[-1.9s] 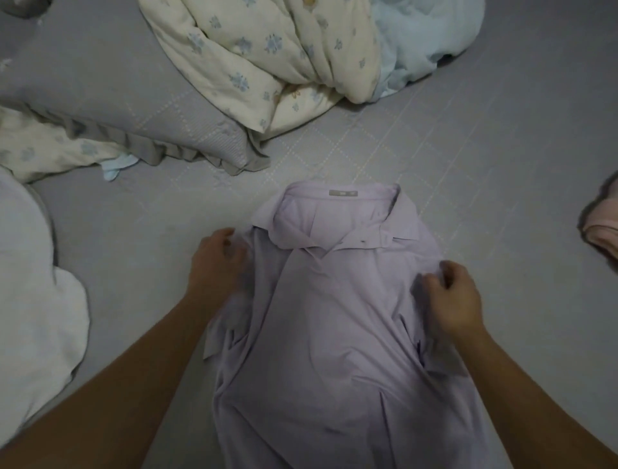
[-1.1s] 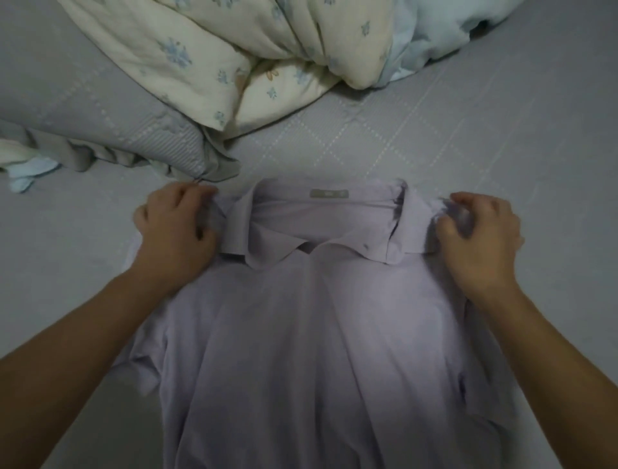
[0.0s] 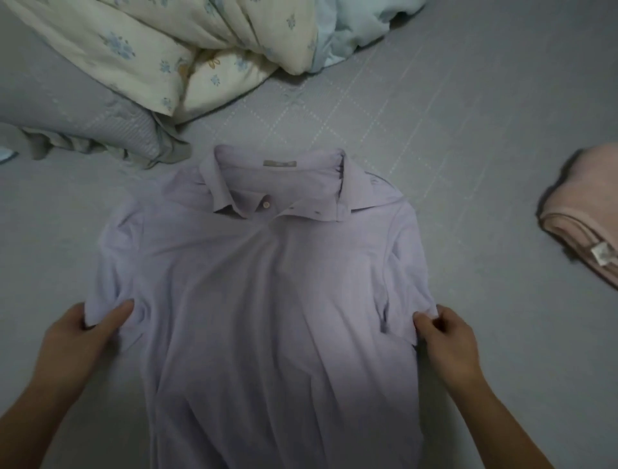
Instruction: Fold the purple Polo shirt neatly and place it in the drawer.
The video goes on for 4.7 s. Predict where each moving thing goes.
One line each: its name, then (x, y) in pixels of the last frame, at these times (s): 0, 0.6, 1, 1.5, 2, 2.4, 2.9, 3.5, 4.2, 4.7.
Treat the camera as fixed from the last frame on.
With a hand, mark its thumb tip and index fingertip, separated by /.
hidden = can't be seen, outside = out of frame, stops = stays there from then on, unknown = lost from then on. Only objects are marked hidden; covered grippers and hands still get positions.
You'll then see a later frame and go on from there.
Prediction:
purple polo shirt: (280, 324) (284, 336) (286, 334) (284, 358) (283, 365) (282, 383) (282, 366) (285, 367) (284, 381) (286, 343)
left hand: (137, 300)/(120, 316) (109, 359)/(114, 374) outside outside outside outside outside outside outside (151, 223)/(130, 219)
right hand: (417, 316)/(425, 325) (463, 316)/(441, 318) outside outside outside outside outside outside (431, 408)/(447, 389) (384, 205)/(389, 196)

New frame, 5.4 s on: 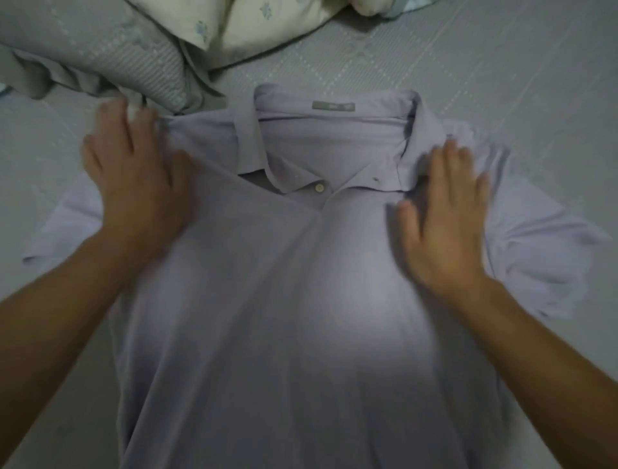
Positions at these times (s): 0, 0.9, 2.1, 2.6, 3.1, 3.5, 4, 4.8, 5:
purple polo shirt: (314, 305) (316, 324) (327, 354) (328, 371) (326, 357) (321, 368) (325, 372) (296, 351) (299, 356)
left hand: (182, 156)/(157, 117) (232, 292)/(223, 247) outside outside outside outside (87, 330)/(100, 342) (55, 235)/(63, 219) (80, 239)/(57, 252)
right hand: (402, 202)/(438, 154) (409, 309)/(433, 260) outside outside outside outside (563, 322)/(551, 330) (369, 345)/(369, 299) (397, 343)/(397, 305)

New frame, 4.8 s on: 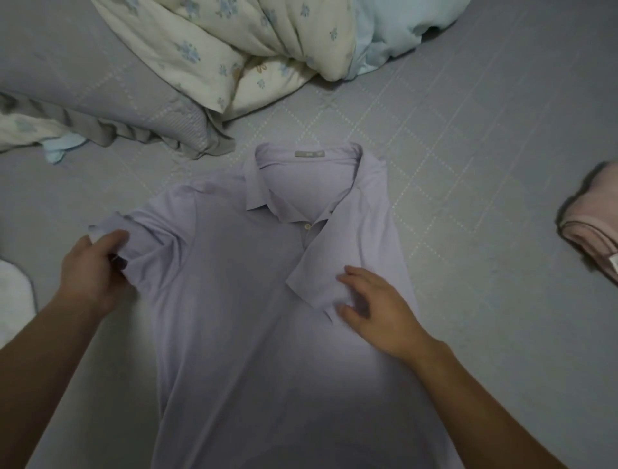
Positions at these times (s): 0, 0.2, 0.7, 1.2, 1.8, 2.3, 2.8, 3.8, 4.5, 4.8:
purple polo shirt: (290, 319) (291, 318) (305, 324) (309, 331) (310, 346) (314, 363) (314, 370) (316, 343) (320, 343) (316, 309)
left hand: (127, 236)/(129, 227) (154, 234)/(144, 240) (253, 267)/(249, 244) (272, 343)/(260, 293) outside outside (200, 426)/(176, 402) outside (131, 456)/(142, 407) (162, 350)/(161, 344)
right hand: (338, 304)/(339, 275) (359, 305)/(360, 281) (349, 313)/(354, 279) (358, 359)/(373, 311) outside outside (431, 445)/(439, 421) outside (498, 411)/(487, 372) (467, 337)/(468, 328)

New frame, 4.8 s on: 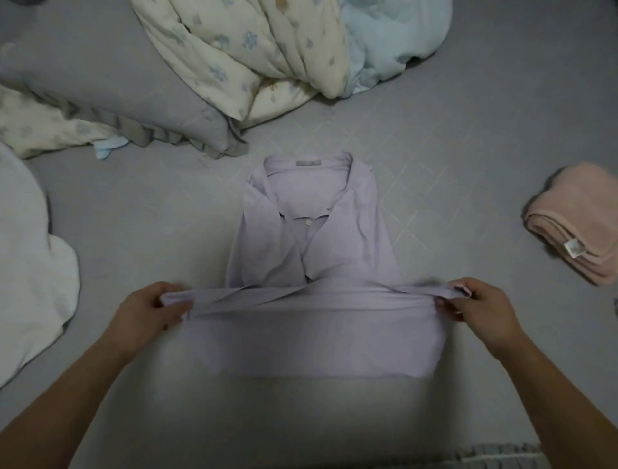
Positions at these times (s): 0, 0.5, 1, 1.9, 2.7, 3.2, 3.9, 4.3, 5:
purple polo shirt: (314, 280) (312, 226) (315, 238) (315, 234) (323, 229) (324, 233) (328, 238) (328, 238) (335, 244)
left hand: (186, 308)/(186, 302) (182, 148)/(186, 171) (225, 193)/(196, 179) (256, 189)/(232, 185) (259, 173)/(251, 182) (255, 193)/(241, 208) (259, 256)/(245, 257) (250, 291)/(250, 292) (363, 208)/(383, 192)
right hand: (440, 304)/(440, 296) (439, 157)/(438, 171) (407, 192)/(411, 203) (367, 203)/(381, 188) (356, 220)/(376, 196) (359, 227)/(376, 201) (403, 273)/(415, 267) (402, 294)/(401, 302) (395, 297)/(393, 302)

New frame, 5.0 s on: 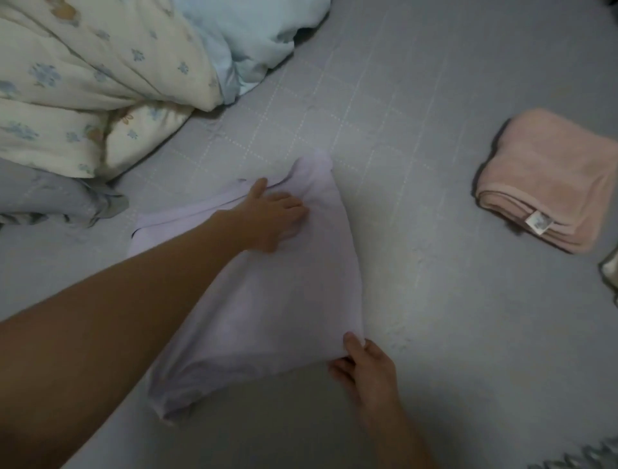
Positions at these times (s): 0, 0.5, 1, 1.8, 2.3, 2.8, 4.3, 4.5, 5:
purple polo shirt: (261, 290) (254, 293) (242, 306) (225, 310) (228, 316) (241, 308) (255, 361) (251, 377) (216, 328)
left hand: (282, 238)/(303, 209) (263, 240)/(296, 219) (255, 252)/(269, 243) (253, 239)/(248, 231) (266, 242)/(252, 230) (243, 202)/(227, 180) outside outside (114, 311)/(125, 309)
right hand: (343, 338)/(341, 346) (344, 339)/(340, 348) (331, 351)/(329, 345) (304, 346)/(297, 345) (324, 340)/(317, 335) (326, 358)/(327, 375) (333, 427)/(330, 419) (339, 444)/(339, 414) (290, 258)/(284, 275)

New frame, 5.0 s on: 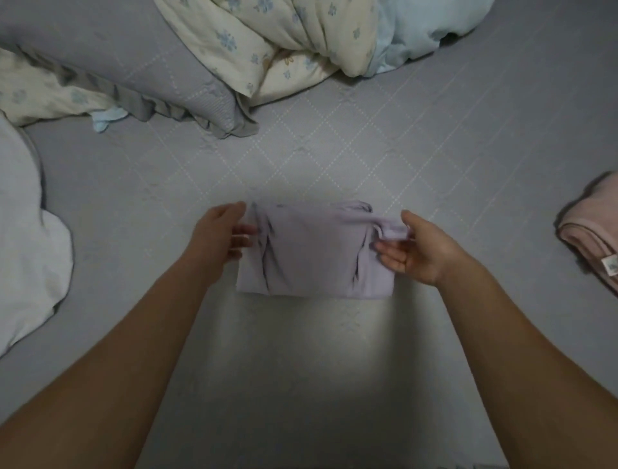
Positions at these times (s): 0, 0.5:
left hand: (246, 206)/(246, 211) (244, 233)/(257, 240)
right hand: (398, 215)/(388, 227) (379, 256)/(380, 259)

